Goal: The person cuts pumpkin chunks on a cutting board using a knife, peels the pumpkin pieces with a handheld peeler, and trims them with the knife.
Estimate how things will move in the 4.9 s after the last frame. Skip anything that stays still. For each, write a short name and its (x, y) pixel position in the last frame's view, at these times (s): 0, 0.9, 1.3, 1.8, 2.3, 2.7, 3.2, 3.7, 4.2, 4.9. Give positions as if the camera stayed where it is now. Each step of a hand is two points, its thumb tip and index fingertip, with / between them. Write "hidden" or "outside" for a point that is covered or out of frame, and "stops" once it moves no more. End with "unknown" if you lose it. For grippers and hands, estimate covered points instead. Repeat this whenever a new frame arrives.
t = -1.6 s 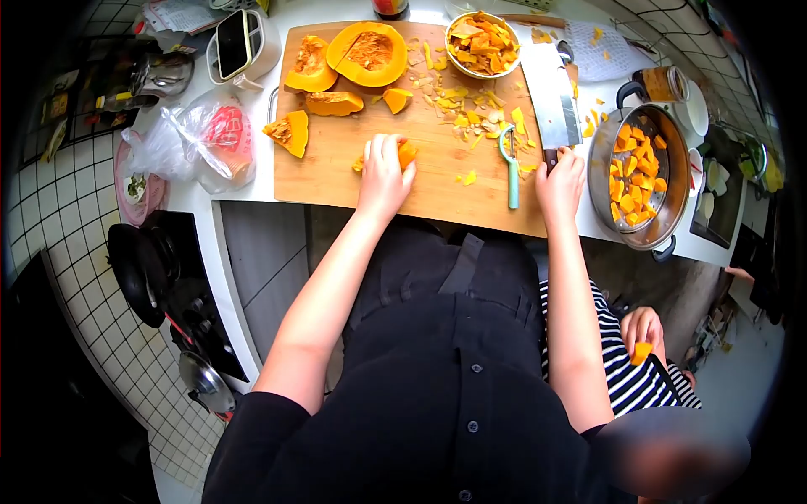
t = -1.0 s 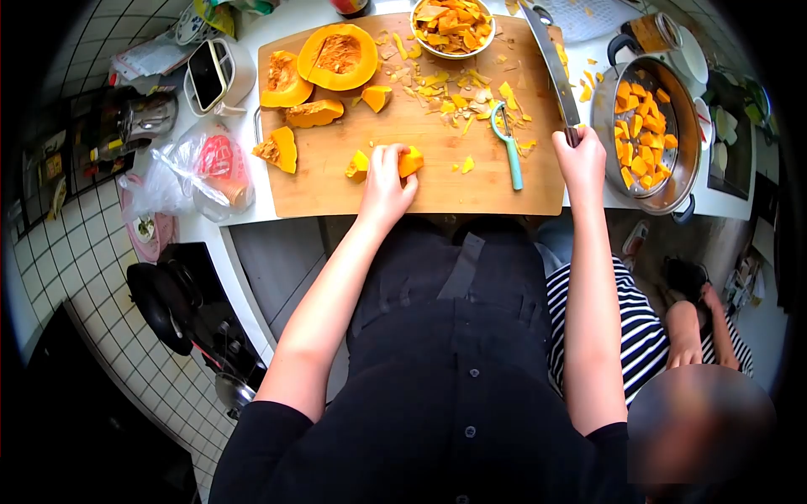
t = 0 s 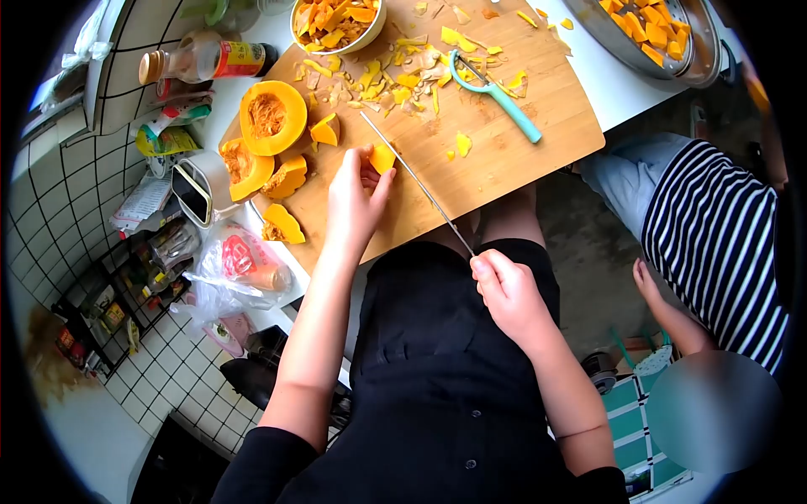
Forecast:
steel cleaver with dark handle: (419, 184) (408, 195) (408, 189) (409, 191) (407, 185) (408, 182) (407, 177) (447, 133) (507, 70) (557, 58)
small orange pumpkin chunk: (381, 157) (385, 155) (379, 162) (380, 163) (379, 162) (380, 161) (380, 160) (344, 173) (361, 193) hidden
left hand: (391, 172)/(372, 153) (383, 177)/(370, 157) (386, 174)/(372, 160) (386, 174)/(372, 161) (387, 175)/(371, 160) (389, 175)/(371, 158) (388, 174)/(369, 157) (328, 201)/(324, 161) (362, 213)/(341, 184) (475, 12)/outside
right hand: (473, 263)/(476, 275) (461, 279)/(470, 282) (466, 275)/(475, 280) (467, 275)/(475, 281) (467, 274)/(475, 283) (465, 268)/(477, 285) (455, 251)/(465, 269) (495, 239)/(502, 236) (548, 158)/(568, 146) (622, 140)/(634, 106)

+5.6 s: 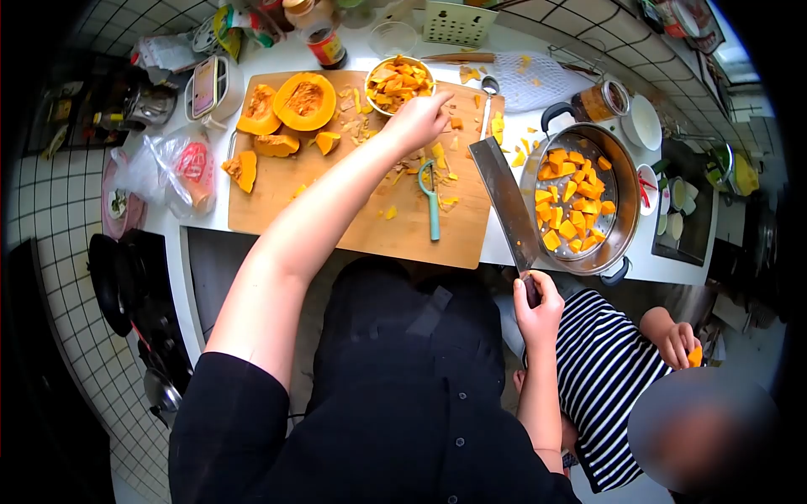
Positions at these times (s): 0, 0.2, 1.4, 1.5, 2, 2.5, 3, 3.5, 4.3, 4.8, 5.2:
steel cleaver with dark handle: (506, 208) (487, 202) (350, 226) (351, 225) (346, 218) (342, 210) (344, 215) (350, 222) (349, 222) (349, 223) (444, 157)
small orange pumpkin chunk: hidden hidden (349, 195) (349, 195) (349, 195) (349, 195) (349, 195) (343, 198) (344, 197) (319, 208) (333, 202)
left hand: (450, 118)/(454, 103) (449, 115)/(446, 102) (288, 179)/(289, 168) (291, 178)/(292, 167) (305, 156)/(306, 149) (295, 160)/(295, 157) (279, 202)/(269, 189) (347, 208)/(332, 194) (348, 207)/(334, 197) (322, 211)/(312, 205) (356, 196)/(331, 193)
right hand: (518, 283)/(528, 276) (505, 276)/(512, 271) (402, 262)/(411, 278) (398, 260)/(409, 276) (394, 256)/(406, 277) (394, 262)/(408, 277) (390, 256)/(406, 273) (394, 255)/(412, 270) (392, 257)/(406, 256) (421, 250)/(432, 277) (506, 195)/(505, 217)

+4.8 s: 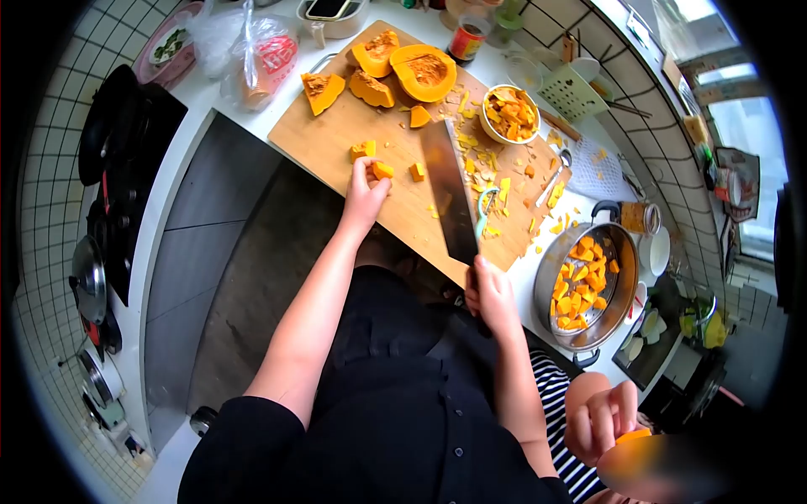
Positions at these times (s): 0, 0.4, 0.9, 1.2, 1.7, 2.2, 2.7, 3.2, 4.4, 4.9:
steel cleaver with dark handle: (451, 195) (553, 190) (544, 196) (537, 198) (543, 191) (543, 191) (543, 191) (530, 190) (383, 134) (383, 138)
small orange pumpkin chunk: (382, 170) (397, 173) (414, 176) (410, 183) (538, 239) (588, 254) hidden hidden hidden hidden
left hand: (386, 174)/(378, 163) (423, 180)/(402, 163) (418, 183)/(411, 166) (410, 194)/(407, 174) (540, 248)/(544, 224) (508, 231)/(508, 203) (361, 170)/(347, 142) (366, 146)/(362, 121) (365, 140)/(363, 129) (362, 139)/(363, 130)
right hand: (478, 258)/(472, 287) (567, 248)/(556, 265) (533, 243)/(541, 249) (513, 248)/(529, 253) (547, 216)/(512, 212) (589, 253)/(583, 247) (521, 252)/(533, 238) (506, 259)/(522, 264) (375, 233)/(362, 256) (360, 225)/(348, 247)

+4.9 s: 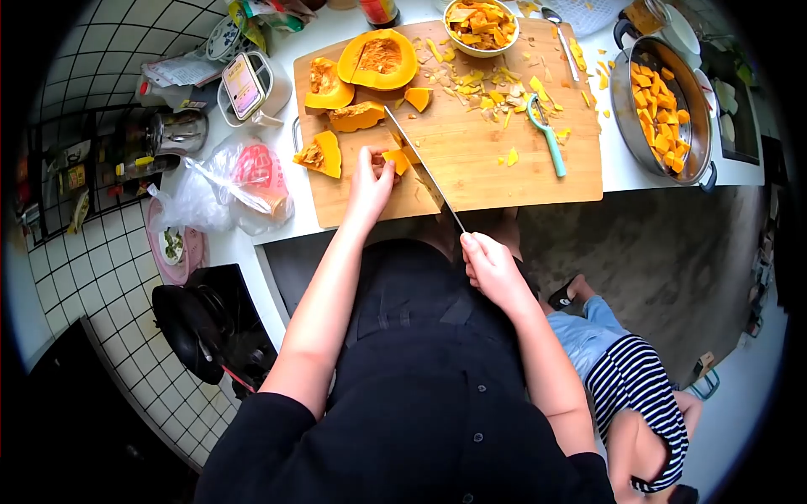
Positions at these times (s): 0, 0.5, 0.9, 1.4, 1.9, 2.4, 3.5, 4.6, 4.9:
steel cleaver with dark handle: (420, 166) (421, 174) (431, 170) (418, 162) (456, 150) (581, 117) (589, 78) (569, 87) (569, 87)
small pumpkin wedge with skin: (395, 161) (392, 160) (393, 162) (395, 160) (385, 170) (387, 152) (387, 158) (388, 137) (389, 132)
left hand: (392, 161)/(385, 153) (391, 161)/(385, 154) (392, 162)/(385, 153) (392, 162)/(385, 154) (374, 177)/(371, 164) (559, 92)/(564, 76) (393, 159)/(362, 144) (388, 126)/(424, 122) (424, 145)/(435, 121)
right hand: (463, 236)/(469, 260) (452, 243)/(463, 265) (456, 238)/(464, 263) (445, 226)/(455, 251) (493, 239)/(510, 241) (593, 196)/(610, 187) (602, 145)/(611, 138) (552, 141)/(559, 142) (536, 139)/(528, 139)

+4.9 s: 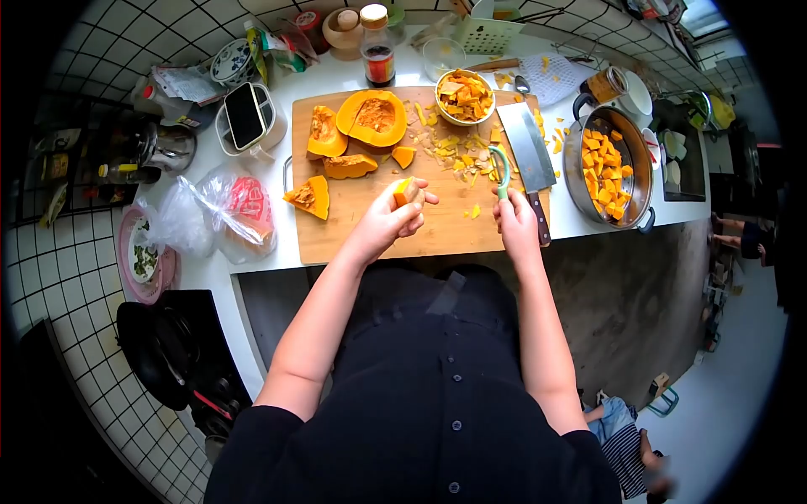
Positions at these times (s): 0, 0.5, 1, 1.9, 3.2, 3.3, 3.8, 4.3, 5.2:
mint green peeler: (502, 189) (480, 213) (488, 218) (488, 212) (477, 221) (475, 220) (474, 227) (477, 230) (482, 238)
small pumpkin wedge with skin: (406, 194) (448, 203) (466, 211) (452, 202) (456, 230) (456, 229) (455, 242) (454, 249) (458, 248)
left hand: (419, 203)/(426, 183) (455, 210)/(455, 203) (471, 213)/(470, 212) (458, 209)/(457, 196) (447, 225)/(453, 207) (446, 223)/(451, 205) (444, 235)/(450, 226) (444, 241)/(449, 234) (444, 234)/(452, 234)
right hand: (500, 201)/(494, 200) (479, 226)/(479, 222) (485, 228)/(489, 219) (487, 225)/(487, 219) (475, 231)/(486, 222) (472, 229)/(481, 223) (470, 238)/(483, 232) (474, 239)/(486, 233) (481, 249)/(486, 242)

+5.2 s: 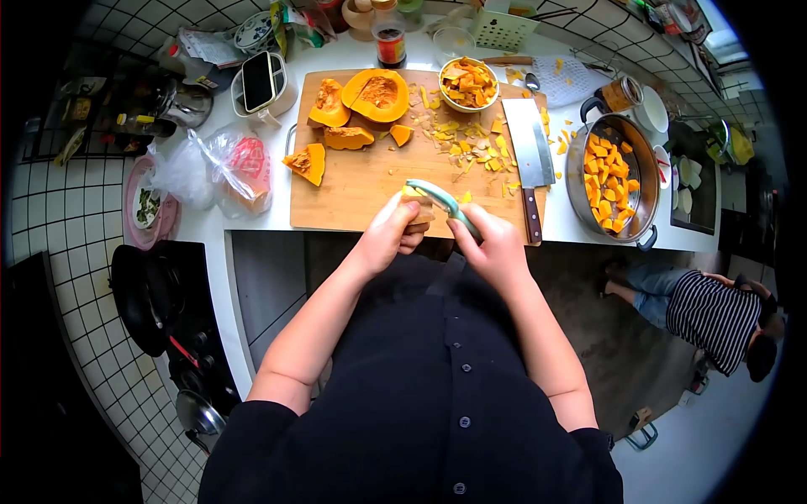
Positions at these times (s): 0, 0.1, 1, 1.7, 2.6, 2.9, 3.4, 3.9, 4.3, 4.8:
mint green peeler: (455, 212) (455, 214) (473, 181) (454, 171) (439, 204) (444, 205) (446, 209) (447, 206) (450, 195) (499, 153)
small pumpkin wedge with skin: (417, 208) (421, 210) (415, 187) (426, 191) (406, 191) (408, 194) (411, 196) (410, 198) (413, 205) (395, 173)
left hand: (416, 202)/(426, 204) (420, 203)/(431, 207) (431, 198)/(422, 180) (441, 210)/(442, 178) (426, 206)/(426, 188) (427, 208)/(425, 188) (434, 205)/(437, 194) (432, 208)/(426, 179) (430, 222)/(433, 193) (407, 182)/(420, 171)
right hand: (452, 223)/(460, 218) (453, 226)/(462, 220) (463, 194)/(468, 201) (443, 186)/(442, 181) (437, 219)/(432, 210) (441, 218)/(441, 205) (440, 224)/(438, 211) (439, 220)/(438, 209) (445, 209)/(444, 200) (492, 165)/(496, 169)

